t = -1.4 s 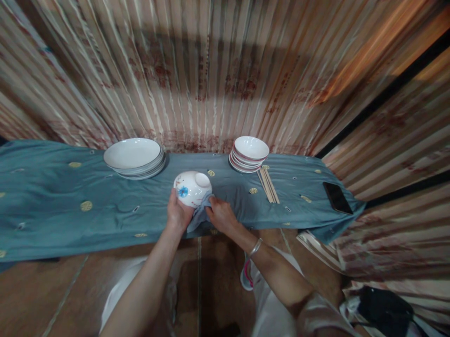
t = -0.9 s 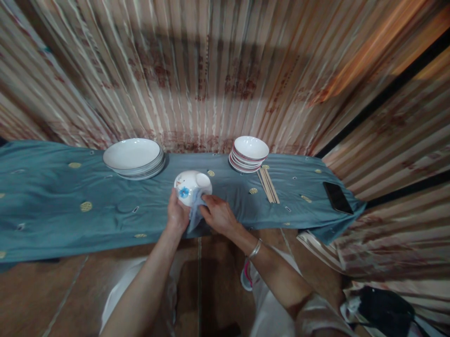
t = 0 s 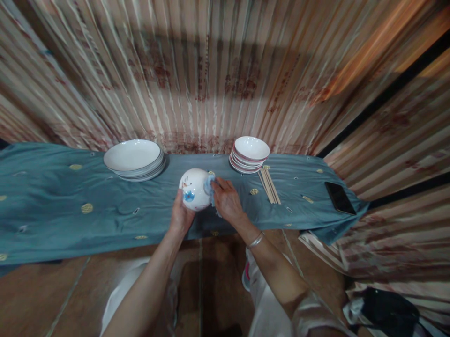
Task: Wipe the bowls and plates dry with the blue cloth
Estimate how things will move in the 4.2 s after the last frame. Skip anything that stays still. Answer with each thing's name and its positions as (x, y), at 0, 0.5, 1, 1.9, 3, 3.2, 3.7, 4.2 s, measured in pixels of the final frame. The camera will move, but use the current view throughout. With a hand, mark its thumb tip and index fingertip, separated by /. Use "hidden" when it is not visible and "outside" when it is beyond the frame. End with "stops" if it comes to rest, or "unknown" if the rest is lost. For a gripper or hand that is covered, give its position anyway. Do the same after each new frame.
light blue cloth: (210, 188) (211, 197) (208, 199) (211, 189) (209, 195) (212, 195) (214, 195) (211, 201)
right hand: (215, 192)/(209, 183) (216, 196)/(208, 192) (210, 197)/(202, 192) (216, 189)/(209, 182) (212, 191)/(206, 187) (214, 188)/(209, 185) (218, 189)/(213, 189) (213, 197)/(208, 194)

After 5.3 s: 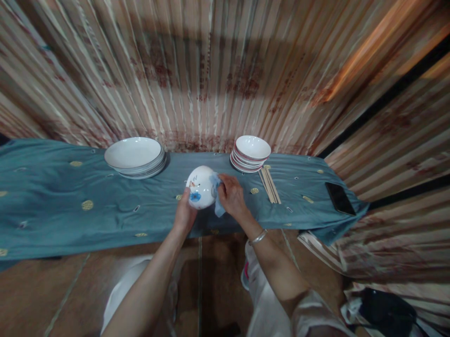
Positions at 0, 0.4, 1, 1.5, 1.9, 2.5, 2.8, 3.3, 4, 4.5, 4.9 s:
white bowl with blue flower: (201, 187) (200, 187) (197, 187) (196, 185) (203, 180) (202, 191) (205, 190) (203, 187) (201, 191) (197, 190) (192, 190)
light blue cloth: (217, 195) (218, 199) (215, 206) (204, 210) (190, 196) (205, 188) (218, 181) (222, 182) (220, 184) (215, 193) (208, 196)
left hand: (188, 186)/(195, 179) (186, 186)/(194, 179) (182, 186)/(191, 178) (180, 186)/(190, 178) (183, 188)/(196, 183) (193, 187)/(202, 186) (193, 187)/(200, 187) (184, 187)/(190, 182) (182, 192)/(188, 185) (179, 190)/(185, 183) (176, 192)/(182, 183)
right hand: (222, 184)/(215, 177) (224, 188)/(219, 189) (221, 194)/(218, 199) (206, 202)/(202, 198) (195, 203)/(188, 194) (210, 177)/(205, 168) (221, 169)/(212, 167) (221, 173)/(218, 179) (222, 178)/(218, 183) (219, 185)/(214, 184) (207, 200)/(214, 184)

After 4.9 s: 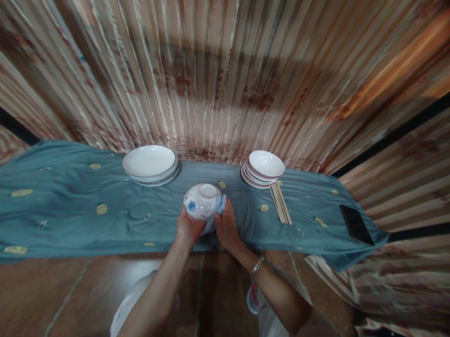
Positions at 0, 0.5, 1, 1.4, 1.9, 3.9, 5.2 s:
white bowl with blue flower: (202, 201) (204, 199) (214, 196) (223, 203) (232, 206) (235, 212) (237, 207)
light blue cloth: (218, 210) (207, 209) (206, 207) (222, 211) (237, 205) (251, 216) (216, 213)
left hand: (187, 202)/(193, 193) (189, 204)/(197, 195) (198, 199)/(212, 196) (221, 209)/(223, 207) (235, 221)/(230, 216) (236, 232)/(213, 197) (235, 232)/(203, 198)
right hand: (217, 214)/(225, 198) (208, 221)/(205, 205) (206, 218)/(204, 203) (228, 200)/(224, 187) (243, 192)/(234, 188) (251, 199)/(245, 194) (219, 211)/(209, 210)

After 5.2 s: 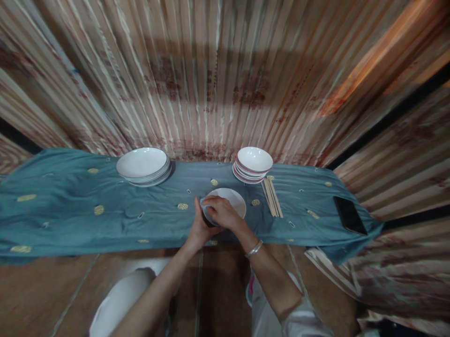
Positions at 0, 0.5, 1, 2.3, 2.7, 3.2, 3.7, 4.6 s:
white bowl with blue flower: (226, 203) (225, 205) (224, 207) (255, 151) (255, 155) (254, 156) stops
light blue cloth: (206, 210) (211, 222) (256, 232) (277, 175) (276, 174) (276, 175) (284, 188) (167, 205)
left hand: (225, 227)/(195, 196) (224, 228)/(198, 195) (225, 227)/(201, 193) (253, 165)/(241, 143) (254, 165)/(246, 151) (253, 167)/(245, 151) unknown
right hand: (209, 208)/(199, 207) (218, 223)/(207, 227) (245, 214)/(236, 214) (276, 155)/(270, 156) (275, 157)/(270, 159) (275, 158)/(271, 162) (281, 167)/(274, 167) (156, 189)/(154, 177)

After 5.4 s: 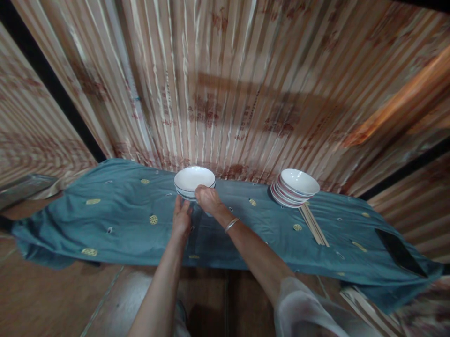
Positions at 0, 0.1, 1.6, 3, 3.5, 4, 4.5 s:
light blue cloth: (207, 210) (201, 204) (269, 237) (246, 211) (237, 220) (250, 245) (256, 249)
white plate with dark rim: (195, 179) (193, 180) (248, 227) (254, 232) stops
left hand: (189, 199)/(181, 192) (191, 197)/(185, 192) (238, 232)/(240, 232) (242, 233)/(230, 220) stops
right hand: (196, 192)/(196, 196) (196, 193)/(196, 196) (271, 219)/(264, 212) (247, 222)/(242, 211) (242, 230)/(232, 220) (249, 247)/(242, 245) (262, 254)/(258, 257)

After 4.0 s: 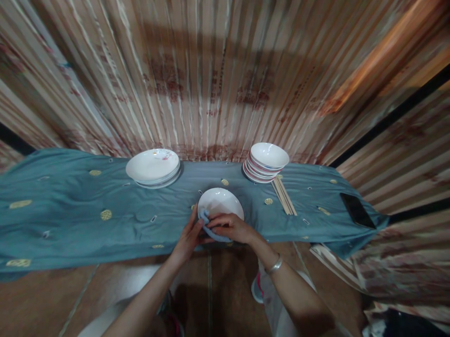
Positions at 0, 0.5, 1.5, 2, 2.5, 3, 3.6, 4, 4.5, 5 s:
light blue cloth: (212, 229) (222, 230) (227, 200) (215, 198) (206, 214) (211, 228) (223, 230) (230, 216) (228, 200) (225, 193)
right hand: (210, 231)/(204, 230) (228, 235)/(223, 238) (232, 207)/(227, 206) (220, 213)/(213, 202) (214, 226)/(206, 224) (218, 233)/(214, 237) (231, 229)/(228, 235) (235, 218)/(233, 223) (235, 212)/(228, 208) (226, 209)/(222, 195)

